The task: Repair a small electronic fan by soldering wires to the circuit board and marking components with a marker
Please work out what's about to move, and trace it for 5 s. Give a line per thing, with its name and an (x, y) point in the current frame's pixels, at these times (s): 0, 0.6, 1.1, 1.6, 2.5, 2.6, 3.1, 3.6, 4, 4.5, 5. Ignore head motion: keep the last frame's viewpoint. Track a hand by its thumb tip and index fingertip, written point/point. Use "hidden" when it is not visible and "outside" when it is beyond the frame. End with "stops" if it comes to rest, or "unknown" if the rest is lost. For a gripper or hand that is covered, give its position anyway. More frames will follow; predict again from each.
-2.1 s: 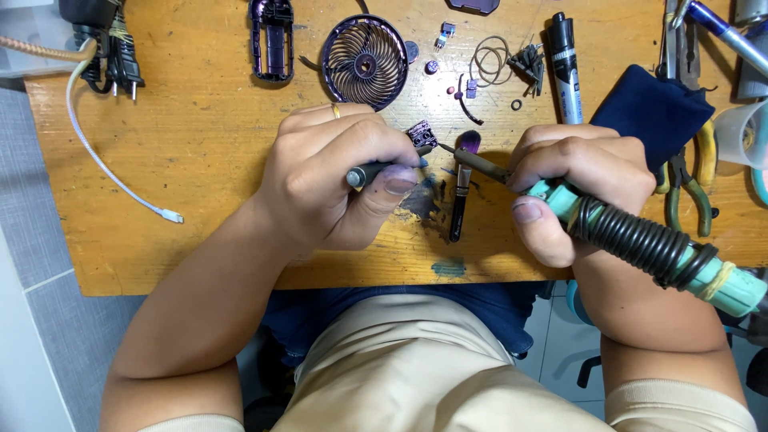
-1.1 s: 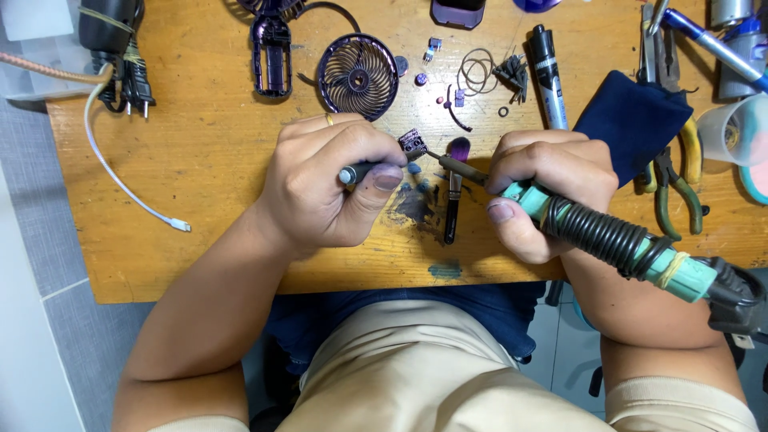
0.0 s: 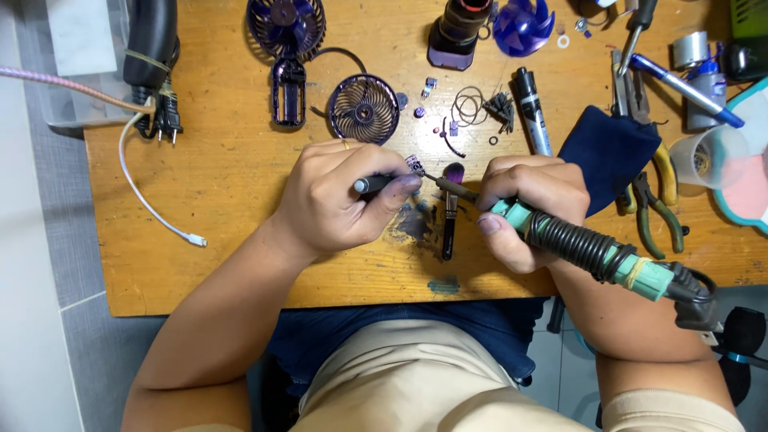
teal soldering iron wrapped in black cord: (556, 234) (555, 237) (553, 236) (559, 240) (544, 244) stops
left hand: (416, 179)/(408, 179) (415, 177)/(415, 174) (402, 183)/(411, 167) (400, 181)/(410, 167) (390, 192)/(399, 188) stops
right hand: (478, 214)/(482, 215) (477, 217)/(479, 216) (478, 213)/(485, 212) (478, 214)/(485, 213) (469, 224)/(475, 220) (467, 224)/(474, 220) (466, 223)/(474, 221) (466, 224)/(474, 222) (463, 225)/(473, 221) (467, 224)/(475, 222) (472, 225)/(475, 222)

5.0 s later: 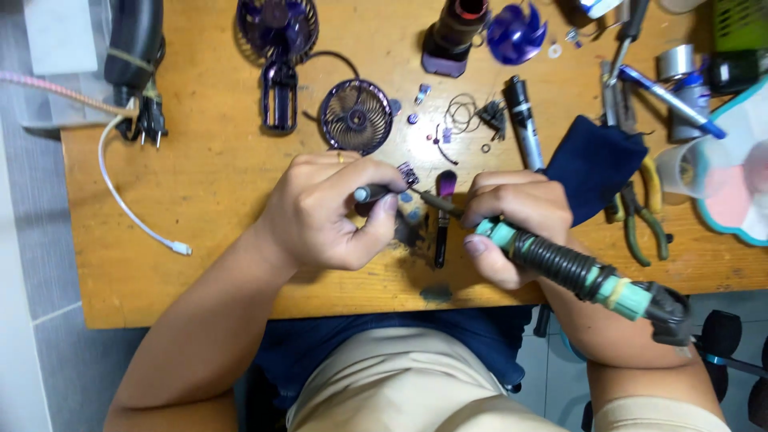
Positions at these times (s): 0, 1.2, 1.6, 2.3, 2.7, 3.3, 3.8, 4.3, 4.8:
teal soldering iron wrapped in black cord: (538, 254) (538, 253) (537, 252) (540, 252) (563, 244) (554, 250) (553, 251) (550, 250) (533, 246)
gray precision screwdriver: (379, 191) (378, 190) (377, 189) (378, 190) (371, 184) (376, 186) (376, 187) (358, 177) (372, 179)
left hand: (388, 195)/(398, 189) (389, 192)/(404, 191) (389, 190)/(405, 189) (391, 194)/(405, 190) (386, 187)/(403, 185) (391, 191)/(401, 179) (390, 191)/(403, 181) (375, 179)/(384, 170) (385, 182)/(394, 171)
right hand: (468, 234)/(471, 231) (466, 234)/(468, 233) (467, 236)/(468, 234) (466, 232)/(467, 231) (482, 215)/(485, 218) (475, 225)/(480, 221) (471, 224)/(478, 223) (471, 222)/(477, 218) (456, 225)/(463, 218)

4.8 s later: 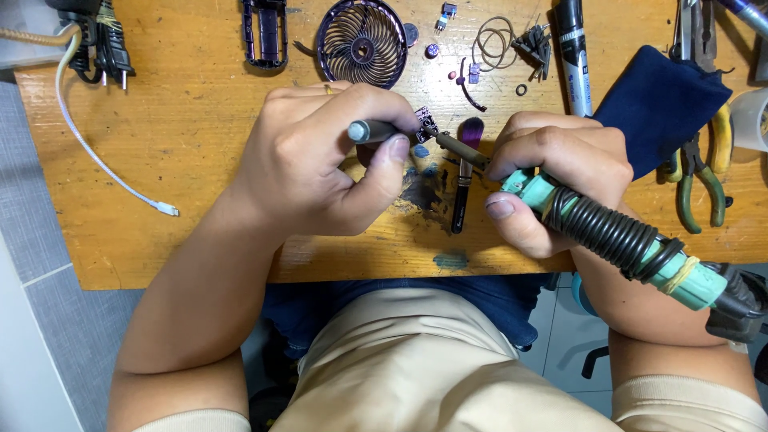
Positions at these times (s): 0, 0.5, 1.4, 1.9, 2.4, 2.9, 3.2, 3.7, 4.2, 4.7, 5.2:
teal soldering iron wrapped in black cord: (583, 220) (581, 219) (593, 217) (590, 216) (596, 213) (584, 219) (581, 219) (586, 216) (591, 214) (613, 207) (613, 190)
gray precision screwdriver: (382, 131) (387, 130) (388, 134) (392, 133) (389, 135) (391, 138) (392, 139) (395, 140) (396, 142) (399, 173) (379, 212)
left hand: (398, 135)/(409, 121) (401, 136)/(412, 121) (400, 138)/(414, 122) (407, 136)/(419, 125) (404, 136)/(417, 124) (405, 139)/(415, 129) (407, 138)/(416, 128) (410, 140)/(419, 127) (412, 141)/(421, 128) (401, 188)/(429, 184) (383, 244)/(409, 208)
right hand: (486, 191)/(494, 181) (486, 195)/(494, 180) (500, 183)/(505, 171) (496, 182)/(502, 168) (503, 179)/(508, 168) (492, 187)/(499, 173) (489, 188)/(496, 174) (493, 182)/(500, 170) (496, 182)/(505, 169) (532, 170)/(535, 142) (521, 139)/(526, 105)

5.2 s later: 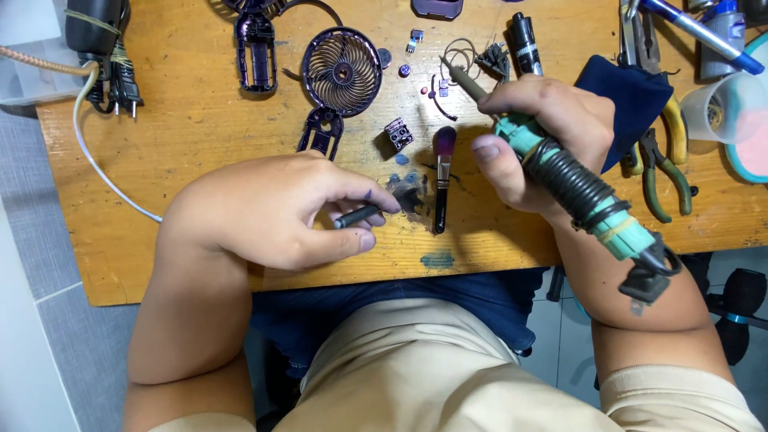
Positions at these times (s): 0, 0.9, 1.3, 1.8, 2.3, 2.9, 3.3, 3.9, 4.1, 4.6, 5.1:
teal soldering iron wrapped in black cord: (554, 172) (524, 148) (485, 169) (482, 163) (476, 159) stops
gray precision screwdriver: (366, 212) (391, 192) stops
small dark purple block with circuitry: (397, 134) (397, 134) (397, 134) (398, 140) (385, 101) (373, 100) (388, 111) (389, 107) (388, 104) (395, 112) (395, 109)
black and gray permanent marker: (526, 58) (526, 58) (526, 58) (526, 58) (526, 58) (575, 36) (552, 56) (520, 68) (515, 77) (508, 76) (505, 106)
black marker cap: (520, 31) (520, 31) (520, 31) (520, 31) (520, 31) outside outside (530, 103) (534, 109) (509, 140) (515, 161)
left hand: (369, 239)/(394, 209) (397, 246)/(391, 210) (400, 160)/(393, 108) (388, 153)/(409, 112) (396, 134)/(384, 85) (396, 131)/(388, 75) (407, 133)/(387, 90) (398, 125)/(382, 55) (396, 128)/(394, 76) (399, 133)/(404, 88) (398, 130)/(406, 84)
right hand: (481, 138)/(486, 111) (538, 126)/(506, 82) (525, 164)/(480, 135) (503, 162)/(468, 122) (552, 67)/(563, 24) (570, 30)/outside (570, 20)/(528, 29) (501, 86)/(499, 54) (499, 86)/(498, 53) (510, 83)/(479, 59) (505, 91)/(471, 89)

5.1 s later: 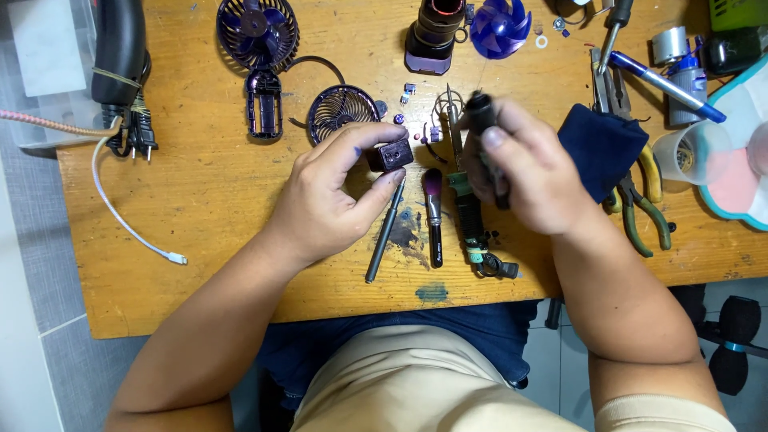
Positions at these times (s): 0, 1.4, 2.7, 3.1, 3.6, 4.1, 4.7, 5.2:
small dark purple block with circuitry: (390, 155) (392, 155) (404, 166) (405, 168) (406, 171) (404, 168) (404, 165) (401, 159)
black and gray permanent marker: (490, 150) (518, 88) (541, 185) (540, 186) (538, 186) (540, 189) (577, 186) outside
black marker cap: (502, 198) (494, 155) (481, 152) stops
left hand: (393, 171)/(400, 132) (400, 177)/(393, 139) (404, 179)/(405, 151) (408, 181)/(406, 151) (407, 183)/(409, 151) (406, 180)/(404, 149) stops
right hand: (490, 136)/(460, 133) (504, 108)/(493, 100) (498, 202)/(494, 158) (496, 198)/(494, 156) (495, 198)/(492, 159) (499, 197)/(498, 159) (546, 197)/(548, 173) outside

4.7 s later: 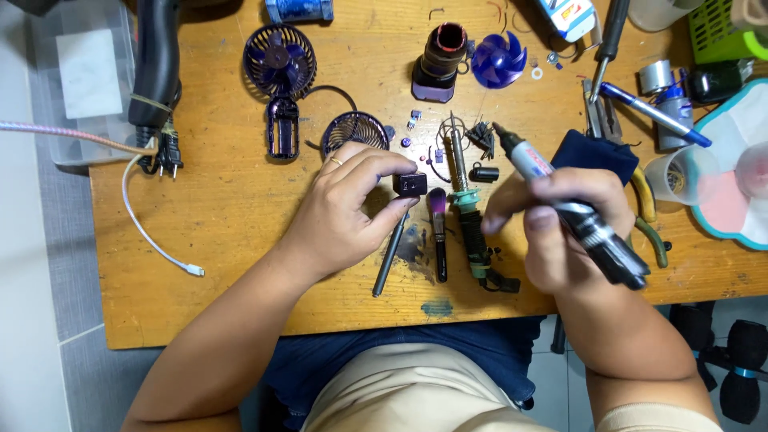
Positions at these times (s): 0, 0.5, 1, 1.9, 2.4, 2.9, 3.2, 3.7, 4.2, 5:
small dark purple block with circuitry: (410, 185) (408, 179) (410, 183) (406, 182) (426, 182) (436, 184) (434, 206) (428, 206) (415, 198) (414, 201)
black and gray permanent marker: (568, 204) (356, 429) (377, 397) (520, 141) (486, 159) (485, 162) (487, 181) (510, 186) (558, 230) (541, 232)
left hand: (411, 200)/(411, 170) (409, 195)/(407, 168) (412, 197)/(410, 170) (411, 196)/(400, 170) (421, 193)/(417, 172) (421, 194)/(427, 171) (426, 243)/(429, 158) (422, 223)/(432, 180) (420, 209)/(422, 173) (407, 209)/(420, 178)
right hand: (540, 214)/(541, 193) outside outside (455, 184)/(503, 131) (416, 203)/(472, 137) (434, 197)/(473, 143) (435, 222)/(458, 178) (450, 271)/(493, 178) (508, 230)/(502, 188) (491, 237)/(483, 197)

